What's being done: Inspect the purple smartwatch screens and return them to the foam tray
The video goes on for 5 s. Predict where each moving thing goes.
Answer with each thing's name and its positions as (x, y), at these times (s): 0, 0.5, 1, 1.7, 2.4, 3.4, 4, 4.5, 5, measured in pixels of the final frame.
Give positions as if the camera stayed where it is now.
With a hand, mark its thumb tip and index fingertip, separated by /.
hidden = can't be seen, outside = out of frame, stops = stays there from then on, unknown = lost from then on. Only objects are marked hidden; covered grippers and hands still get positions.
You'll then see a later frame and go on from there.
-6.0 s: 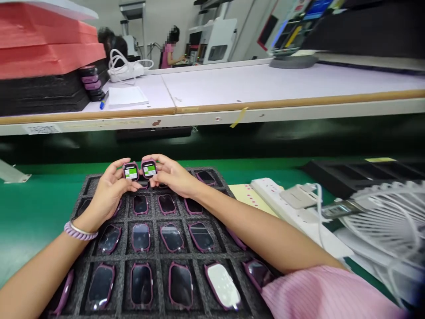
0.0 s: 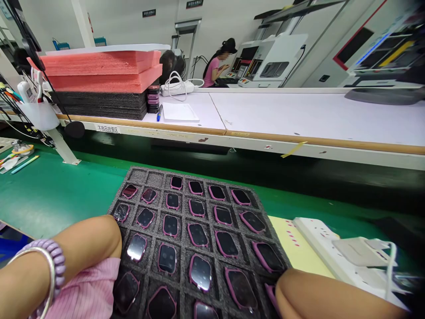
purple smartwatch: hidden hidden hidden (212, 103) (217, 110) (218, 113) (214, 103) (188, 127) (184, 134)
purple smartwatch: hidden hidden (297, 82) (249, 108) (251, 112) (251, 114) (245, 109) (216, 134) (217, 135)

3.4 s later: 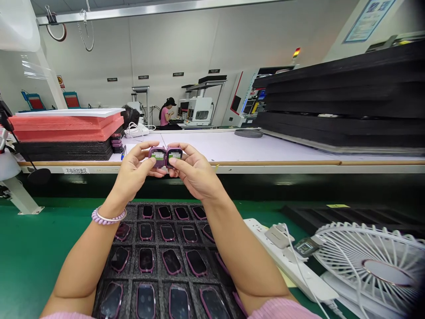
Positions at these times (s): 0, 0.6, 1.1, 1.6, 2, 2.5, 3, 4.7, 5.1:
purple smartwatch: (157, 158) (155, 151) (142, 169) (141, 174) (137, 173) (140, 174) (139, 176) hidden (111, 206)
purple smartwatch: (175, 158) (172, 154) (162, 169) (161, 170) (161, 169) (161, 171) (162, 173) (151, 188) (134, 208)
left hand: (158, 159)/(157, 144) (152, 158)/(155, 138) (140, 173)/(142, 151) (147, 185)/(140, 161) (146, 181)/(136, 160) (147, 184)/(139, 161) (148, 180)/(139, 165) unknown
right hand: (167, 161)/(169, 147) (169, 158)/(168, 146) (163, 159)/(157, 158) (164, 184)/(157, 160) (161, 183)/(157, 160) (162, 181)/(157, 163) (162, 183)/(156, 164) (146, 191)/(148, 180) (133, 218)/(129, 201)

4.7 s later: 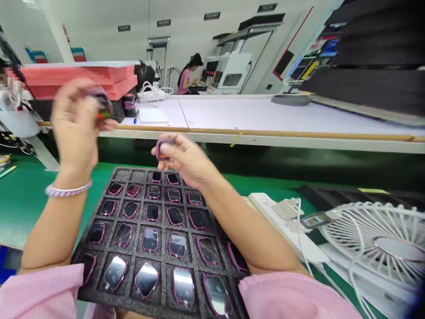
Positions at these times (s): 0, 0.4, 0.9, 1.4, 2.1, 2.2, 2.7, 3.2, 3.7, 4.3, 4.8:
purple smartwatch: (164, 149) (145, 171) (141, 175) stops
purple smartwatch: (156, 177) hidden hidden hidden (145, 183) stops
purple smartwatch: (173, 179) hidden hidden hidden (158, 188) stops
right hand: (160, 147)/(162, 140) (144, 179)/(140, 165) (137, 178)/(138, 168) (170, 179)/(174, 179) (159, 189)/(155, 179) (161, 190)/(155, 179) (162, 192)/(153, 182) (163, 192)/(156, 180) stops

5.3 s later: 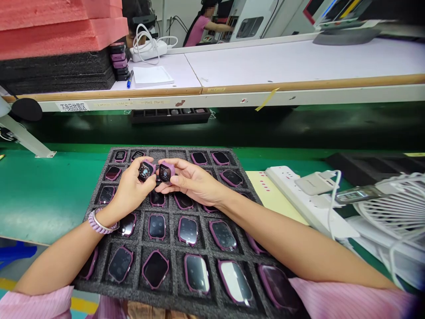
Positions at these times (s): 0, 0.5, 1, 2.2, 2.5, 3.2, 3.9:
purple smartwatch: (145, 171) (147, 170) (149, 166) (155, 170) stops
purple smartwatch: (165, 173) (165, 173) (170, 167) (173, 170) stops
left hand: (154, 176)/(152, 161) (155, 176)/(154, 160) (153, 163)/(148, 154) (157, 175)/(155, 162) stops
right hand: (170, 178)/(160, 163) (170, 179)/(160, 163) (170, 165)/(164, 157) (171, 176)/(166, 162) (172, 178)/(166, 163) (170, 171)/(168, 163) (170, 177)/(167, 163)

